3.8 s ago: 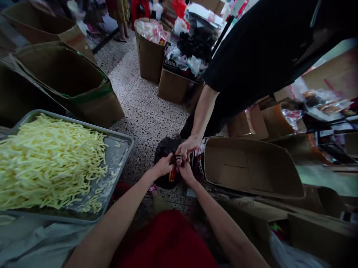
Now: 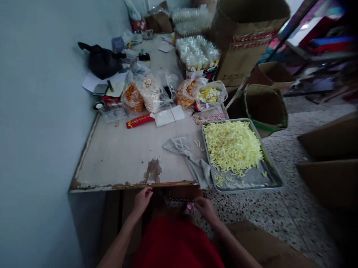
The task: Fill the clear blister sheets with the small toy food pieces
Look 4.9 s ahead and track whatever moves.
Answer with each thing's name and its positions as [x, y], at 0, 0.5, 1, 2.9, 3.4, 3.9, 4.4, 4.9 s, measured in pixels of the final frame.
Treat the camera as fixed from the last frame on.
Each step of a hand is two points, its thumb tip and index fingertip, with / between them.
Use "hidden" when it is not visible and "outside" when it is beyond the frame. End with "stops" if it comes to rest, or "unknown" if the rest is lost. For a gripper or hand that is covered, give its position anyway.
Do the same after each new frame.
grey cloth rag: [189, 156] [189, 156] [189, 156] [189, 156] [189, 156] [189, 156] [194, 154] [177, 167]
left hand: [151, 192]/[152, 190] [141, 174]/[143, 174] [130, 168]/[133, 167] unknown

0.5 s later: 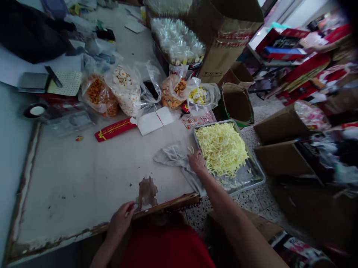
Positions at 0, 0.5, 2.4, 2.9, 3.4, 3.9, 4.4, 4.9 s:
grey cloth rag: [179, 160] [179, 160] [179, 160] [179, 160] [179, 160] [188, 162] [175, 183] [142, 238]
left hand: [133, 207]/[135, 204] [114, 202]/[118, 198] unknown

